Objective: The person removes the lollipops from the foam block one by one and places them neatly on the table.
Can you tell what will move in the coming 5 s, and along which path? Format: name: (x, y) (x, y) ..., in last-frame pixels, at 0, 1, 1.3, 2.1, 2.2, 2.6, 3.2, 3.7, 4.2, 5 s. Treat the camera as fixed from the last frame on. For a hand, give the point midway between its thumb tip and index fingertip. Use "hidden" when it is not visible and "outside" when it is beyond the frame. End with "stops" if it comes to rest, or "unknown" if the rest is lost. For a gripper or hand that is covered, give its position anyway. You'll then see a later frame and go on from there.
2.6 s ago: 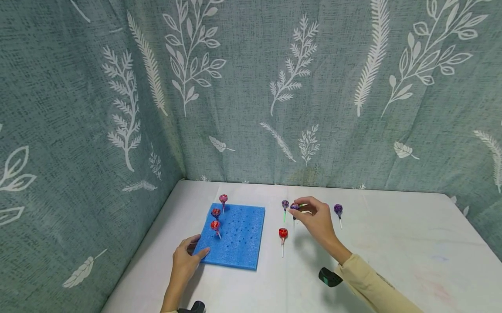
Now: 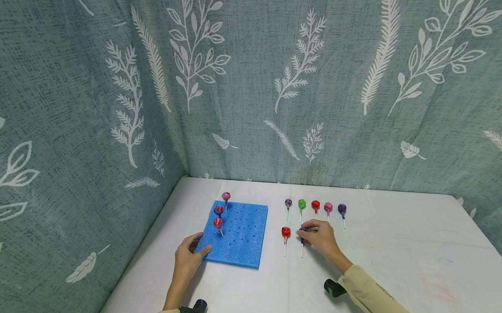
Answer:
right hand: (292, 229) (292, 230) (294, 227) (280, 217) (276, 216) (262, 216) (242, 219) (225, 220) (211, 221) (208, 225)

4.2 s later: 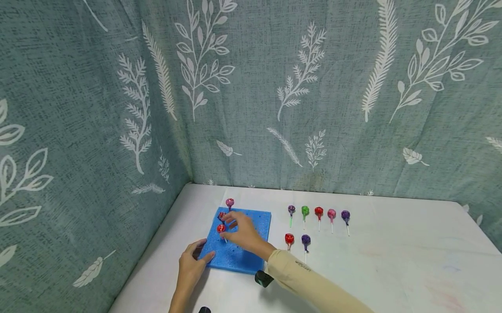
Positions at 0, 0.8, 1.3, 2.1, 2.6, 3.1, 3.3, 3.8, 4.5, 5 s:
red and pink lollipop: (221, 230) (223, 231) (223, 227) (236, 221) (249, 218) (260, 217) (263, 216) (275, 215) (293, 216) (306, 220)
right hand: (215, 226) (212, 230) (214, 226) (226, 219) (239, 217) (249, 215) (252, 215) (265, 212) (282, 214) (296, 216)

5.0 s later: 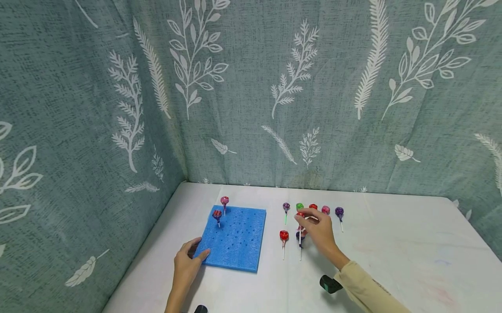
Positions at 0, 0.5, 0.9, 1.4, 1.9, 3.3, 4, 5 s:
red and pink lollipop: (300, 217) (309, 222) (313, 229) (316, 234) (316, 236) stops
right hand: (290, 214) (299, 218) (303, 226) (303, 232) (304, 235) (302, 224) (277, 216) (243, 215)

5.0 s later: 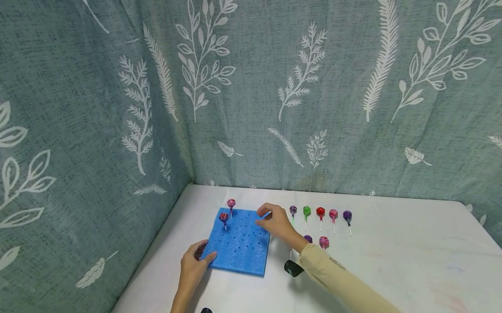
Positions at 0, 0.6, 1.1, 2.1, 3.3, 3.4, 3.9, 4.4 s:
purple lollipop with red top: (224, 217) (224, 217) (224, 217) (225, 218) (257, 206) (260, 206) (272, 203) (287, 204)
right hand: (250, 217) (228, 216) (214, 215) (216, 216) (248, 204) (251, 204) (264, 202) (279, 202)

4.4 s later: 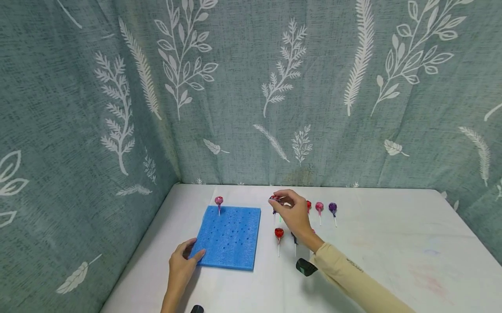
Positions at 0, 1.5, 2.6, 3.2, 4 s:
purple lollipop with red top: (274, 199) (308, 213) (324, 232) stops
right hand: (265, 197) (298, 209) (314, 228) stops

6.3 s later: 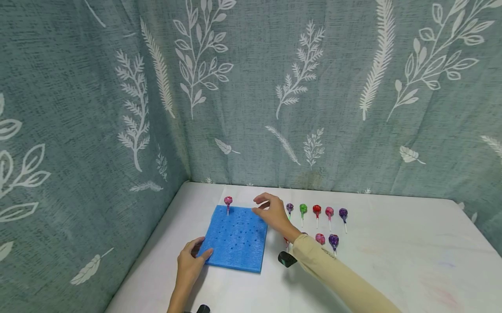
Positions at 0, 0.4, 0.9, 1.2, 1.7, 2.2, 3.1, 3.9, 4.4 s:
pink lollipop: (228, 201) (228, 201) (228, 201) (227, 202) (227, 197) (240, 192) (276, 196) (305, 204) (320, 209)
right hand: (247, 205) (237, 203) (221, 198) (216, 203) (218, 196) (231, 189) (267, 194) (295, 201) (310, 207)

